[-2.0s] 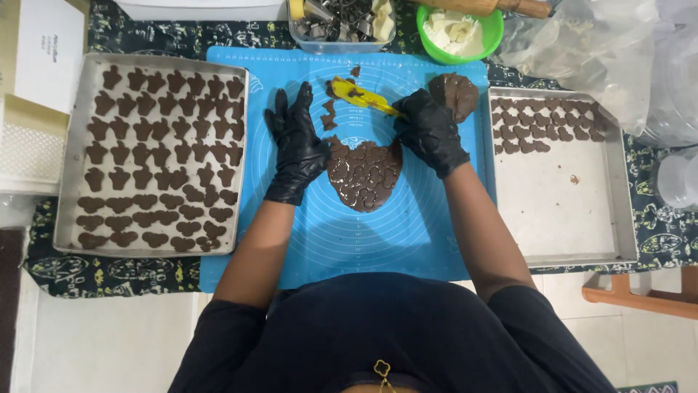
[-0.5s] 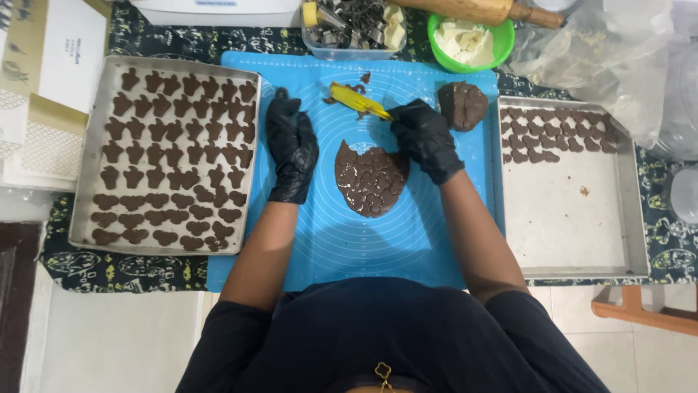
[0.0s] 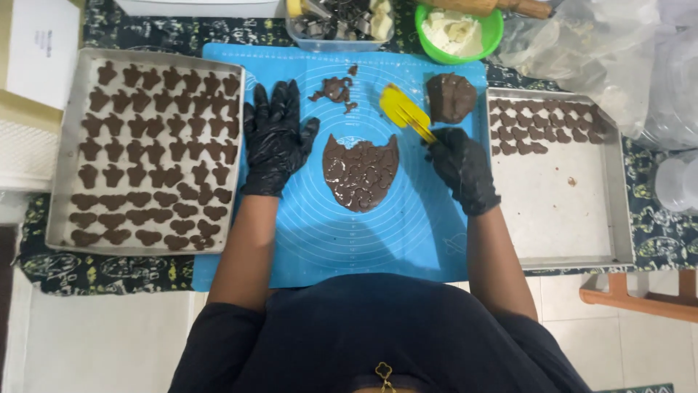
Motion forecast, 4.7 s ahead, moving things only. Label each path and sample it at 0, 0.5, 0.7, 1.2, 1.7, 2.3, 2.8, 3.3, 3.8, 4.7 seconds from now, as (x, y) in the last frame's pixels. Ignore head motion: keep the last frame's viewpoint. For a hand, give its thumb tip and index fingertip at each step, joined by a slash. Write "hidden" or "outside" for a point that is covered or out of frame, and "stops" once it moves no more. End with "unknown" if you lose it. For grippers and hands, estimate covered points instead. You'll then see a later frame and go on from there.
yellow plastic spatula: (414, 119) (426, 136) (422, 143) (418, 162) (415, 161) (414, 159) (408, 141) (392, 145) (400, 149) (421, 136)
chocolate dough cutout: hidden hidden hidden hidden hidden hidden (369, 126) (357, 120) (353, 123) (402, 159)
chocolate dough cutout: hidden hidden hidden hidden hidden hidden hidden hidden (380, 132) (396, 124)
left hand: (316, 124)/(294, 85) (313, 122)/(291, 84) (313, 122)/(292, 84) (313, 122)/(292, 87) (311, 123)/(291, 85) (305, 119)/(288, 86) (304, 109)/(309, 94) (345, 128)/(340, 117) (345, 133)/(342, 116) (381, 135)/(391, 132)
right hand: (430, 140)/(432, 131) (441, 153)/(441, 150) (436, 163)/(438, 158) (430, 183)/(433, 171) (432, 182)/(427, 170) (442, 169)/(428, 161) (424, 168)/(420, 155) (408, 171)/(403, 163) (409, 171)/(405, 177) (418, 167)/(419, 132)

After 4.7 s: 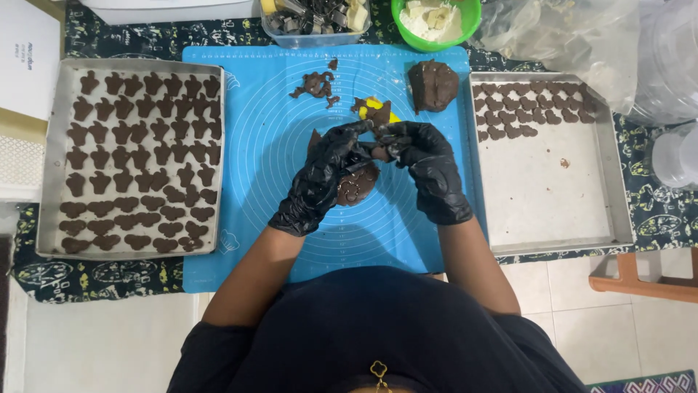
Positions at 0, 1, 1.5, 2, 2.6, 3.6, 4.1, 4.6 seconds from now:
yellow plastic spatula: (393, 120) (393, 120) (393, 120) (393, 120) (393, 120) (361, 130) (343, 121) (342, 132)
chocolate dough cutout: (380, 151) (543, 127) (546, 132) stops
chocolate dough cutout: (378, 116) (378, 116) (378, 116) (378, 116) (378, 116) (340, 119) (331, 121) (320, 122)
left hand: (357, 127)/(368, 125) (245, 113)/(253, 94) (245, 112)/(253, 96) (248, 112)/(255, 95) (250, 112)/(254, 93) (317, 125)/(311, 104) (304, 130)/(311, 108) (315, 131)/(308, 114)
right hand: (397, 158)/(397, 123) (552, 125)/(552, 115) (550, 131)/(558, 123) (561, 127)/(564, 125) (576, 112)/(576, 108) (377, 166)/(383, 146) (373, 161)/(373, 144) (359, 165)/(361, 154)

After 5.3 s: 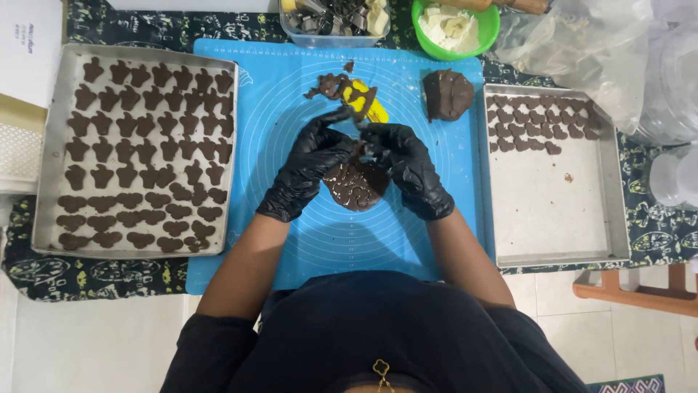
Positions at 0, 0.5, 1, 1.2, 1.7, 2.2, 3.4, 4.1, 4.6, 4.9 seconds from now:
yellow plastic spatula: (375, 112) (375, 112) (375, 112) (375, 112) (375, 112) (375, 112) (381, 99) (379, 99) (388, 146) (380, 130)
chocolate dough cutout: (364, 151) (486, 149) (570, 147) stops
left hand: (355, 148)/(345, 111) (342, 142)/(340, 109) (335, 131)/(335, 110) (335, 131)/(335, 109) (326, 132)/(328, 111) (322, 125)/(324, 105) (322, 120)/(314, 98) (351, 140)/(329, 97) (271, 116)/(304, 96) (319, 128)/(310, 96)
right hand: (375, 150)/(369, 122) (498, 143)/(495, 132) (575, 144)/(581, 141) (576, 145)/(580, 137) (569, 155)/(580, 160) (559, 148)/(577, 152) (398, 149)/(404, 125) (404, 140)/(402, 116) (408, 172)/(409, 153) (405, 155)/(399, 147)

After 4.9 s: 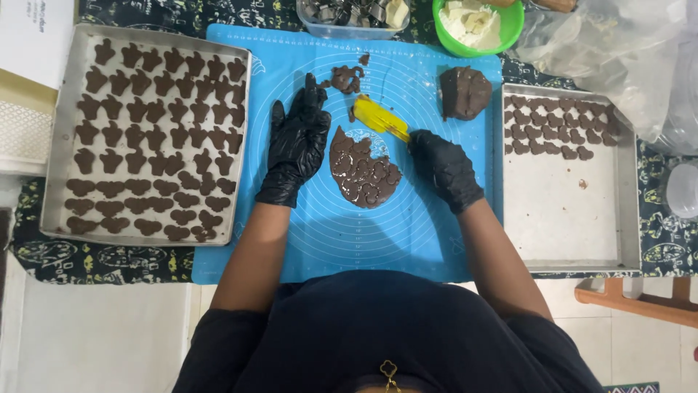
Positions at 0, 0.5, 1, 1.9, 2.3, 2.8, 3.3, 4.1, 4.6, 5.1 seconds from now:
yellow plastic spatula: (393, 126) (375, 109) (370, 116) (363, 111) (364, 118) (381, 121) (379, 128) (379, 127) (384, 121) (376, 125)
chocolate dough cutout: hidden hidden hidden hidden hidden hidden (341, 145) (342, 137) (344, 112) (335, 116)
chocolate dough cutout: hidden hidden hidden hidden hidden hidden (363, 146) (365, 140) (363, 123) (361, 126)
left hand: (330, 120)/(322, 86) (276, 102)/(300, 80) (276, 99)/(299, 79) (301, 108)/(303, 86) (298, 109)/(304, 91) (301, 103)/(284, 76) (299, 103)/(282, 74) (306, 109)/(302, 85) (331, 121)/(319, 93) (319, 111)/(318, 100)
right hand: (416, 151)/(410, 143) (401, 134)/(399, 117) (400, 133)/(400, 122) (382, 121)/(389, 117) (382, 125)/(387, 120) (405, 127)/(416, 124) (403, 141)/(404, 130) (411, 135)/(401, 118) (401, 156)/(399, 135) (403, 152)/(399, 142)

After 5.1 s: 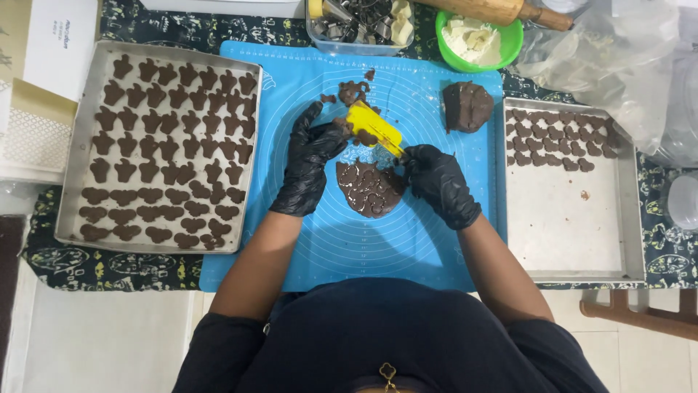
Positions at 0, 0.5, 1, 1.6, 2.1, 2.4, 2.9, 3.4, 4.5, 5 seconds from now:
yellow plastic spatula: (386, 135) (409, 124) stops
chocolate dough cutout: (342, 128) (366, 144) (364, 148) (365, 127) (377, 130) (378, 131) (401, 131) (608, 158) (598, 163) (598, 163)
chocolate dough cutout: (366, 138) hidden hidden hidden hidden hidden (379, 126) stops
left hand: (326, 123)/(326, 112) (365, 145)/(349, 105) (362, 145)/(350, 113) (345, 132)/(344, 101) (358, 149)/(351, 102) (357, 150)/(356, 104) (359, 160)/(353, 98) (325, 125)/(335, 91) (314, 119)/(312, 95) (315, 118)/(312, 96)
right hand: (408, 162)/(404, 152) (404, 124)/(389, 108) (383, 143)/(371, 108) (373, 124)/(383, 111) (385, 121)/(385, 115) (379, 129)/(372, 125) (402, 147)/(412, 123) (605, 171)/(609, 160) (602, 163)/(621, 168) (597, 160)/(626, 166)

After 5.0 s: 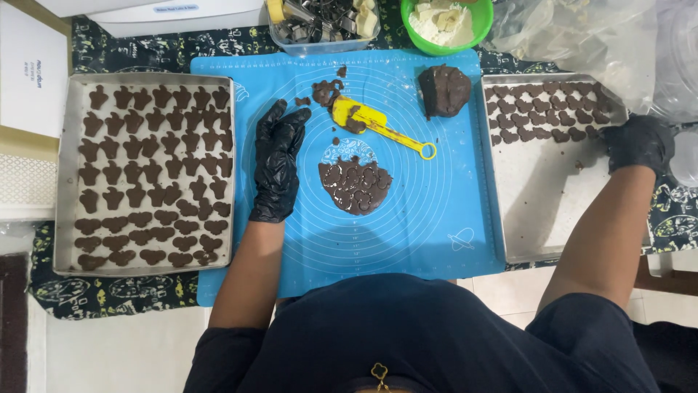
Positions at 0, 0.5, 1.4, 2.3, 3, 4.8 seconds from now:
chocolate dough cutout: (356, 126) (356, 126) (354, 128) hidden (613, 140) (611, 133)
left hand: (288, 127)/(283, 105) (290, 131)/(280, 102) (300, 137)/(284, 107) (308, 133)/(282, 100) (305, 133)/(285, 103) (290, 132)/(275, 101)
right hand: (593, 129)/(625, 131) (650, 106)/(660, 101) (358, 116)/(370, 112) (477, 121)/(479, 115) (618, 162)/(621, 136) (478, 151)/(477, 119)

